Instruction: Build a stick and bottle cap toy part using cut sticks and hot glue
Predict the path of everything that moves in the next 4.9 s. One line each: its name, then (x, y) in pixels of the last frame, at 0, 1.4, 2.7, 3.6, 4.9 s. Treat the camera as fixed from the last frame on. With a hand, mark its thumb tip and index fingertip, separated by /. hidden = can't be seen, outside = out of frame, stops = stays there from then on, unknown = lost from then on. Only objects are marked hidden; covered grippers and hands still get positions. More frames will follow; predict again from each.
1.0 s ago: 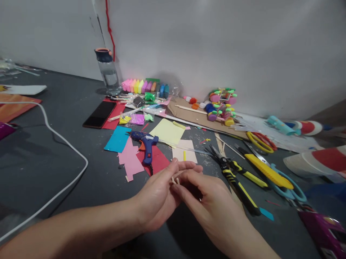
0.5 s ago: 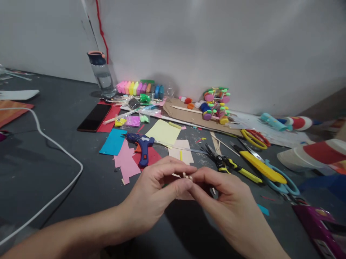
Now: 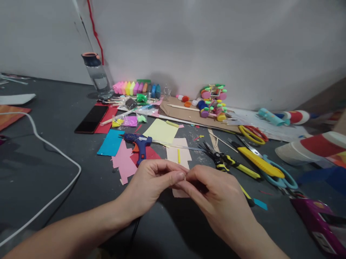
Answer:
bunch of short cut wooden sticks: (184, 178) (182, 190) (183, 188) (181, 185) (182, 184)
left hand: (188, 173)/(190, 175) (192, 186)/(191, 200) (194, 183)/(185, 200) (188, 182)/(182, 197) (189, 185)/(178, 197)
right hand: (177, 177)/(182, 186) (179, 206)/(169, 172) (179, 195)/(174, 172) (177, 196)/(170, 171) (178, 191)/(172, 172)

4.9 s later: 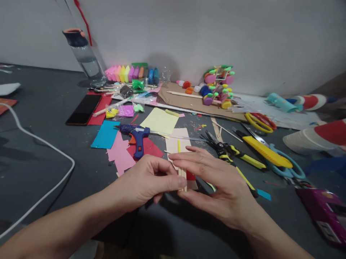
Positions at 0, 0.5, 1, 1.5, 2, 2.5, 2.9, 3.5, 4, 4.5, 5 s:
bunch of short cut wooden sticks: (182, 179) (174, 165) (159, 140) (169, 150) (181, 174) (185, 171) (187, 171) (183, 160) stops
stick axle with green and red bottle caps: hidden (174, 172) (174, 170) (176, 150) stops
left hand: (190, 181)/(177, 193) (181, 159)/(169, 174) (167, 133)/(158, 147) (173, 146)/(166, 160) (188, 168)/(178, 181) (179, 166)/(172, 181) (179, 174)/(173, 187) (189, 176)/(185, 170) (192, 177)/(183, 168) (195, 182)/(188, 165) (194, 186)/(189, 170)
right hand: (178, 186)/(170, 166) (190, 180)/(185, 148) (188, 173)/(184, 167) (188, 155)/(187, 147) (183, 182)/(180, 167) (187, 177)/(184, 165) (192, 178)/(186, 171) (188, 183)/(186, 170) (188, 185)/(184, 164) (190, 184)/(188, 166) (192, 184)/(190, 174)

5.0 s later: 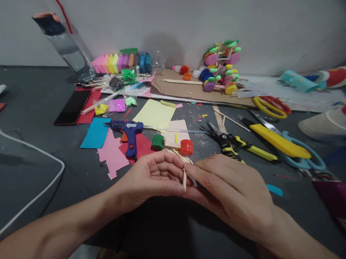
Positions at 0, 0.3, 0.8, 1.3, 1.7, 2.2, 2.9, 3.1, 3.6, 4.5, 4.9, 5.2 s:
single short wooden stick: (185, 179) (178, 182) (182, 174) (181, 196) (132, 177) (37, 159) (44, 136) (47, 133) (78, 126) (111, 120) (120, 139) (132, 160)
blue hot glue gun: (130, 128) (130, 128) (130, 128) (130, 128) (130, 128) (128, 126) (131, 104) (129, 69) hidden (191, 115) (195, 128) (193, 135)
left hand: (189, 190)/(184, 169) (190, 195)/(189, 181) (182, 170)/(188, 170) (177, 216)/(183, 184) unknown
right hand: (186, 187)/(185, 174) (194, 184)/(181, 177) (190, 178)/(188, 178) (190, 189)/(187, 198) unknown

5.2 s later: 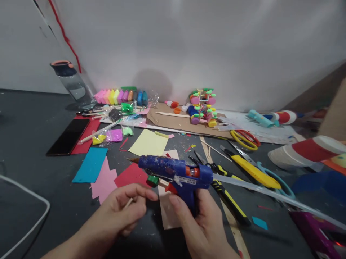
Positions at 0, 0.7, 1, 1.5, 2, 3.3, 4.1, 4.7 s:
single short wooden stick: (129, 203) hidden hidden hidden hidden hidden (139, 202) (152, 210)
blue hot glue gun: (183, 176) (148, 191) (141, 190) (146, 201) (147, 202) (154, 183) (167, 179) (189, 191)
left hand: (149, 199)/(154, 199) (169, 213)/(168, 200) (157, 211)/(159, 207) (161, 226)/(163, 216) (161, 227)/(163, 218) (171, 220)/(165, 210) (122, 166)/(136, 181) (148, 201)/(152, 188)
right hand: (172, 193)/(170, 188) (170, 206)/(158, 185) (187, 189)/(184, 175) (194, 198)/(182, 192) (189, 199)/(177, 192) (147, 219)/(147, 195) (141, 207)/(154, 195) (150, 215)/(161, 204)

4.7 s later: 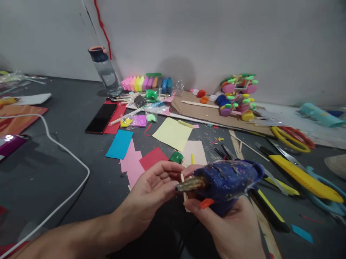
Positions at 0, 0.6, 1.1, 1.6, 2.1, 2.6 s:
single short wooden stick: (184, 191) (181, 185) (186, 195) (191, 198) (189, 197) (192, 198)
blue hot glue gun: (230, 180) (214, 165) (211, 156) (226, 155) (215, 155) (214, 156)
left hand: (182, 182)/(183, 171) (186, 187)/(178, 173) (196, 210)/(190, 177) (196, 218)/(197, 183) (199, 219)/(197, 184) (196, 215)/(202, 183)
right hand: (182, 195)/(192, 188) (182, 181)/(188, 178) (183, 181)/(190, 174) (195, 185)/(198, 176) (190, 186)/(191, 176) (191, 190)/(191, 178)

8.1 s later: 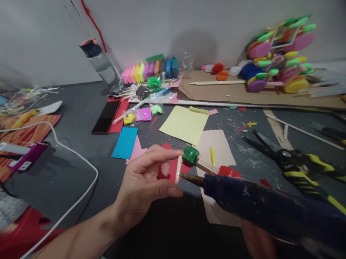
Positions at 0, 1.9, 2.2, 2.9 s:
single short wooden stick: (178, 170) (176, 171) (173, 174) hidden
left hand: (184, 192)/(178, 153) (190, 195)/(175, 152) (191, 198)/(173, 155) unknown

